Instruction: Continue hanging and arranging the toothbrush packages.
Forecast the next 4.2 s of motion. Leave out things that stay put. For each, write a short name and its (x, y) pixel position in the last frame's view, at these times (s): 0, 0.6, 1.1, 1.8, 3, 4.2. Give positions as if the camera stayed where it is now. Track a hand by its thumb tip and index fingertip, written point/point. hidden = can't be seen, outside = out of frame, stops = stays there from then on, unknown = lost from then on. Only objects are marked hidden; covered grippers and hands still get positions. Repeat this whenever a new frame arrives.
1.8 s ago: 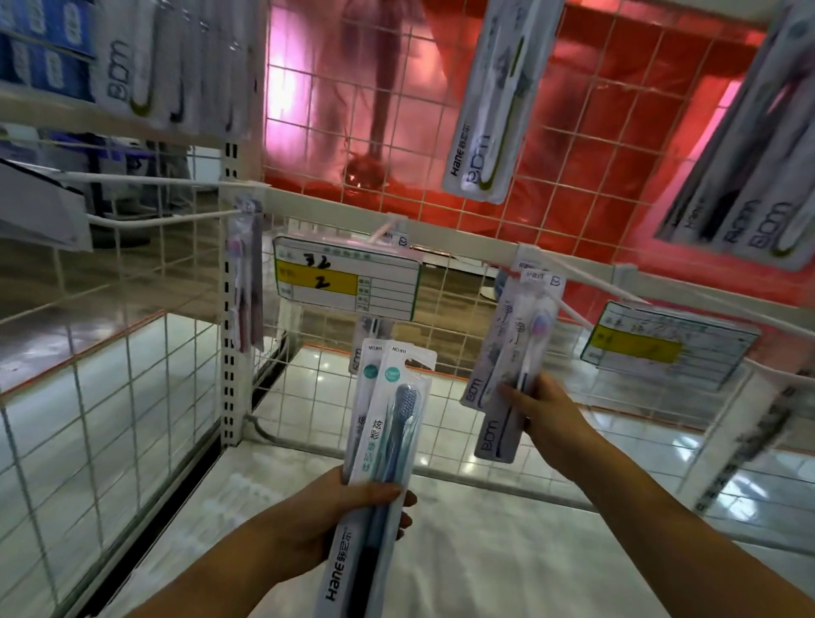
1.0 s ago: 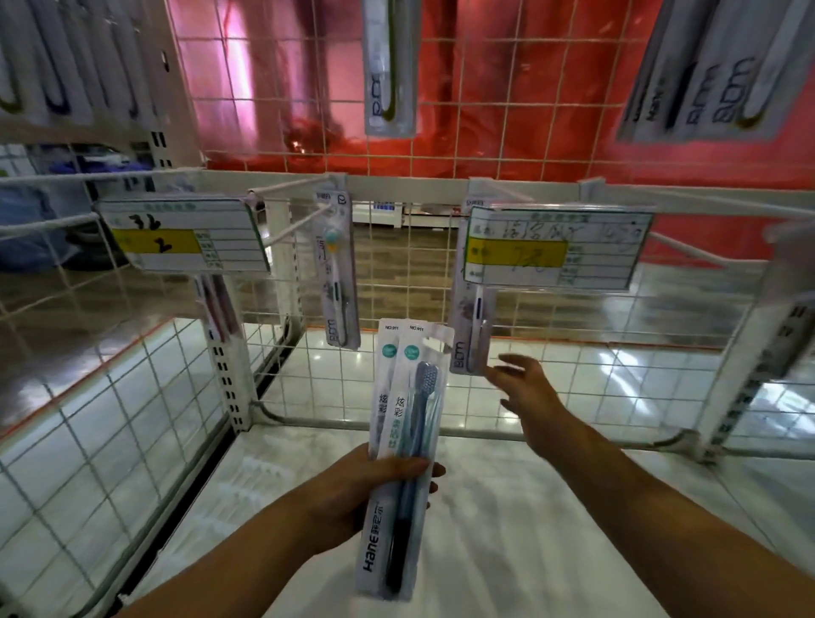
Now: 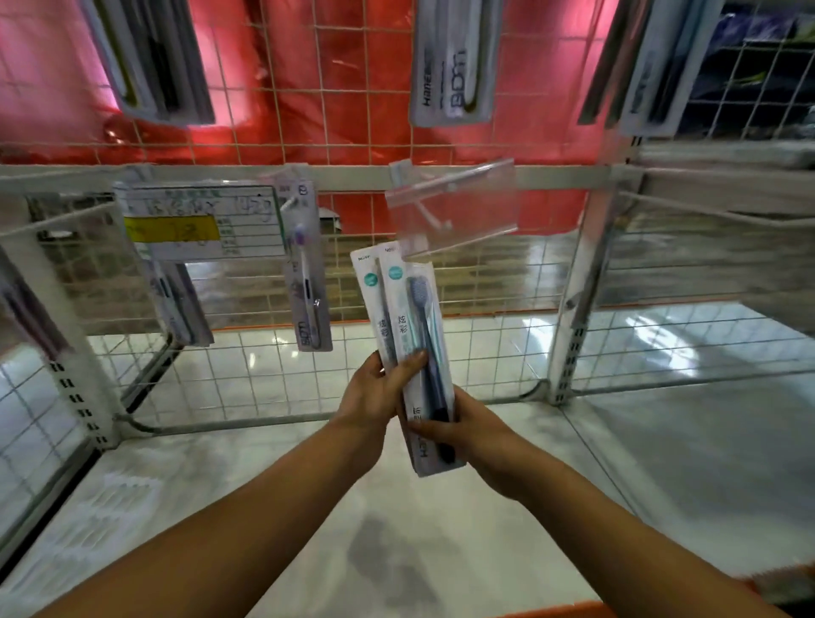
pair of Hane blue toothbrush packs: (411, 359) (414, 297) (404, 285) (395, 277) (413, 265) (413, 265)
left hand: (423, 351)/(414, 341) (457, 297)/(422, 277) (438, 289)/(408, 265) (432, 284)/(418, 259) (210, 372)/(211, 361) (194, 295)/(179, 280)
right hand: (404, 415)/(412, 382) (423, 356)/(428, 332) (413, 343)/(416, 325) (420, 306)/(401, 314) (300, 399)/(299, 400) (223, 387)/(222, 385)

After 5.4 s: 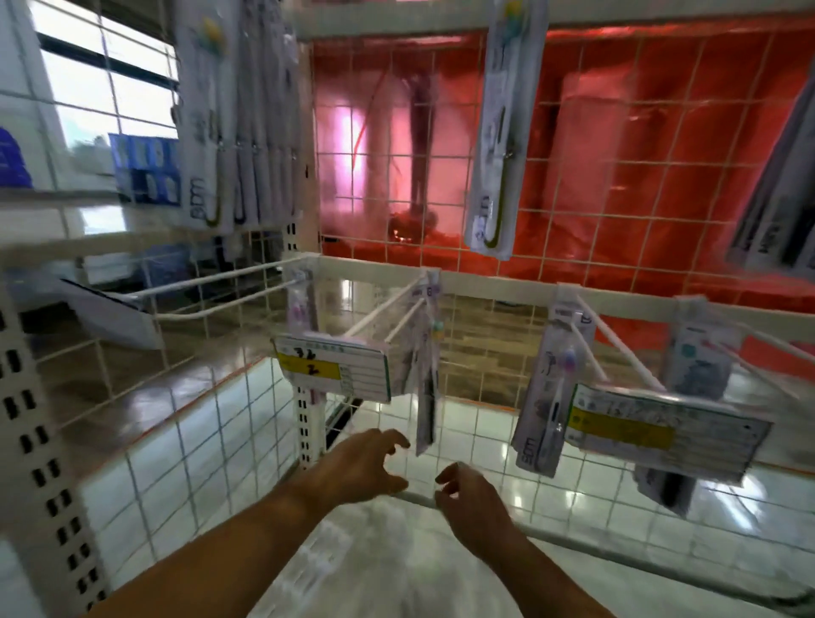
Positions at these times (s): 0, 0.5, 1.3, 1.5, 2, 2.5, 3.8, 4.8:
BDM toothbrush pack with yellow-green head and olive handle: (206, 115) (206, 115) (206, 115) (206, 115) (206, 115) (228, 122) (176, 91) (42, 103)
BDM toothbrush pack with purple head and dark handle: (239, 121) (239, 121) (239, 121) (239, 121) (239, 121) (239, 121) (204, 97) (107, 95)
BDM toothbrush pack with green-yellow head and teal handle: (261, 121) (261, 121) (261, 121) (261, 121) (261, 121) (261, 121) (261, 121) (244, 132)
left hand: (407, 481)/(407, 439) (358, 564)/(368, 539) outside (114, 22)/(137, 66) (230, 115)/(186, 103) (257, 157)/(193, 120) (226, 108)/(175, 75) (159, 127)/(91, 48)

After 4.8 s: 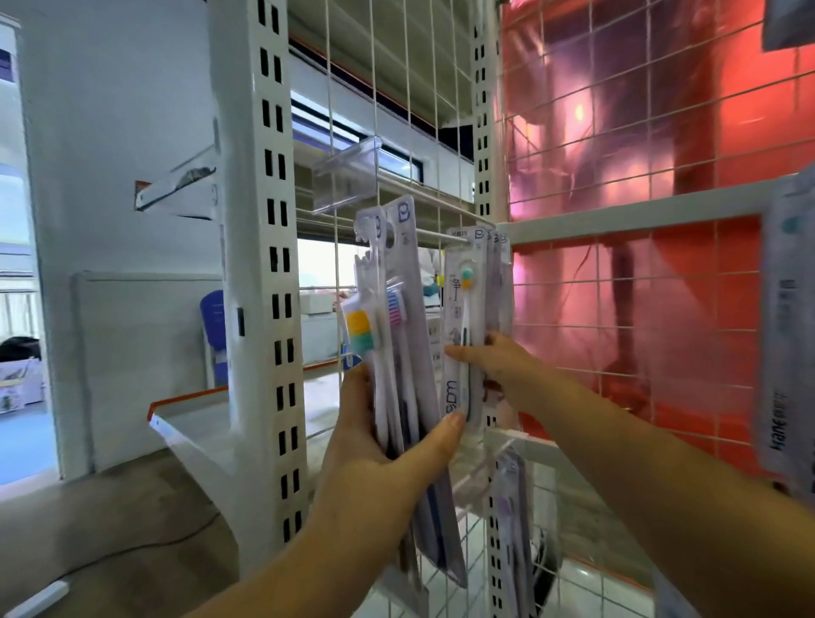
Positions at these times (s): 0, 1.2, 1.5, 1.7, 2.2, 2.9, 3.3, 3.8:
BDM toothbrush pack with yellow-green head and olive handle: (382, 414) (572, 456) (611, 562) (584, 522) outside outside outside outside
BDM toothbrush pack with purple head and dark handle: (423, 392) (655, 477) (691, 590) (658, 538) outside hidden hidden outside
BDM toothbrush pack with green-yellow head and teal handle: (465, 331) (810, 382) outside (811, 401) outside outside hidden hidden
BDM toothbrush pack with pink-blue head and red handle: (486, 331) (635, 410) (774, 483) (736, 439) outside hidden hidden hidden
left hand: (461, 415)/(419, 362) (744, 509)/(664, 385) (779, 515)/(656, 434) (620, 360)/(631, 404) outside/(768, 460) outside/(679, 568) outside/(661, 614) outside
right hand: (441, 348)/(453, 340) (720, 418)/(750, 368) (742, 487)/(800, 450) (692, 421)/(731, 375) outside unknown

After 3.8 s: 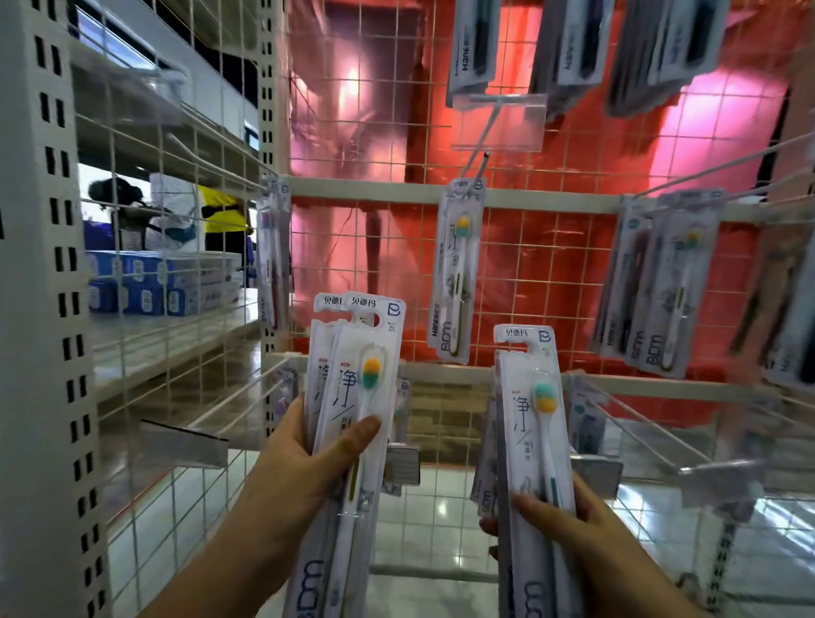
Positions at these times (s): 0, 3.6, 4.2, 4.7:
BDM toothbrush pack with yellow-green head and olive handle: (349, 471) hidden (238, 593) outside
BDM toothbrush pack with purple head and dark handle: (318, 427) hidden (206, 575) outside
BDM toothbrush pack with green-yellow head and teal handle: (540, 478) hidden (315, 507) (341, 551)
BDM toothbrush pack with pink-blue head and red handle: (503, 478) hidden (287, 476) (320, 526)

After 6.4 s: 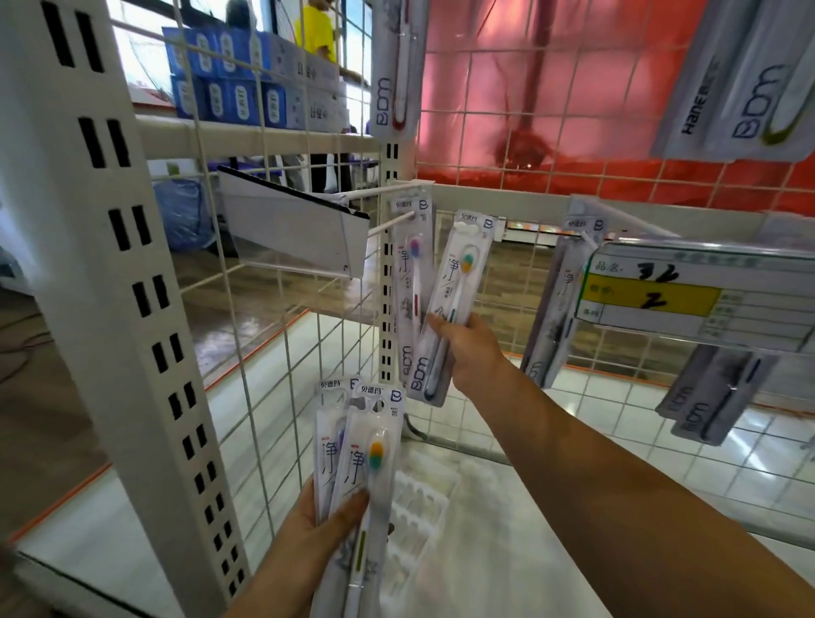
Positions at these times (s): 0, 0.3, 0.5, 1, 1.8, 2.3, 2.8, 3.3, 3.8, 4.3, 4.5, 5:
BDM toothbrush pack with yellow-green head and olive handle: (364, 507) (367, 507) (378, 520) (450, 539) (522, 503) (500, 468) (526, 356) (496, 392) (475, 458) (451, 536) stops
BDM toothbrush pack with purple head and dark handle: (329, 491) (341, 485) (364, 507) (482, 560) (617, 575) (574, 483) (519, 490) (522, 513) (509, 487) (469, 524) (450, 534) (377, 564)
BDM toothbrush pack with green-yellow head and teal handle: (452, 308) (476, 386) (518, 453) outside outside (715, 508) (687, 348) (637, 340) (583, 333) (579, 334) (583, 337) (569, 329)
left hand: (372, 496)/(364, 457) (383, 485)/(377, 454) (410, 502)/(405, 466) (543, 550)/(538, 502) (663, 497)/(646, 475) (588, 420)/(583, 416) (530, 438)/(542, 456) (530, 459)/(535, 475) (509, 433)/(522, 443) (470, 464)/(484, 465) (452, 472)/(468, 476) (381, 511)/(396, 512)
right hand: (426, 320)/(432, 313) (450, 385)/(450, 380) (502, 435)/(485, 435) (706, 584)/(662, 565) (708, 556)/(654, 528) (654, 479)/(636, 463) (640, 349)/(666, 319) (613, 354)/(610, 303) (567, 341)/(569, 298) (561, 342)/(555, 331) (552, 379)/(552, 375) (468, 520)/(479, 493)

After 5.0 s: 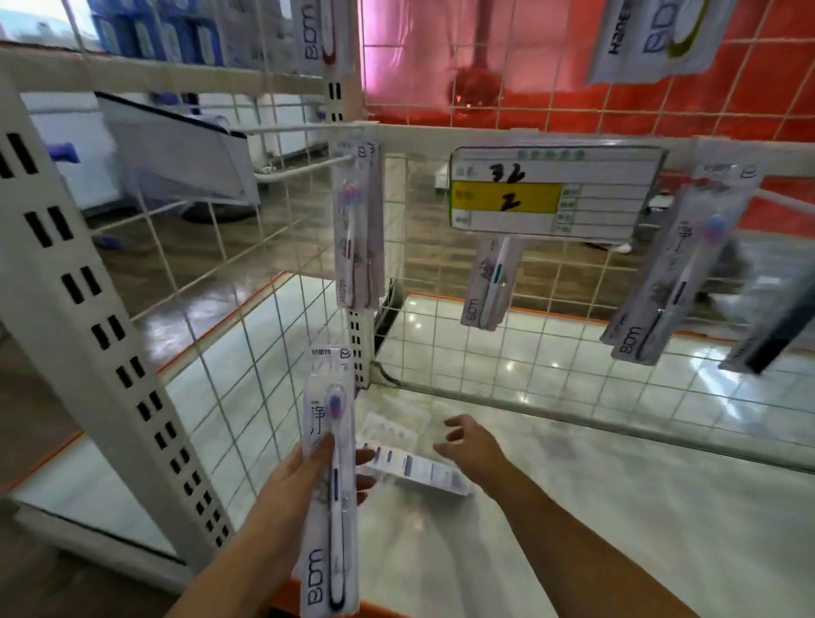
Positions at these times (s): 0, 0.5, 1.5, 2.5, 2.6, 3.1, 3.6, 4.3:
BDM toothbrush pack with yellow-green head and olive handle: (411, 468) (408, 471) (595, 388) (550, 288) (550, 290) (547, 298) (527, 293) (532, 258)
BDM toothbrush pack with purple head and dark handle: (331, 482) (327, 498) (468, 399) (475, 351) (476, 359) (481, 387) (442, 421) (489, 453)
left hand: (332, 436)/(351, 439) (329, 454)/(346, 454) (483, 375)/(495, 365) (501, 308)/(501, 301) (500, 316)/(506, 309) (501, 347)/(510, 349) (463, 384)/(476, 371) (502, 394)/(521, 403)
right hand: (428, 449)/(442, 426) (429, 480)/(424, 456) (560, 434)/(558, 408) (513, 318)/(507, 305) (505, 320)/(499, 309) (509, 305)/(499, 299) (498, 304)/(495, 306) (552, 482)/(546, 473)

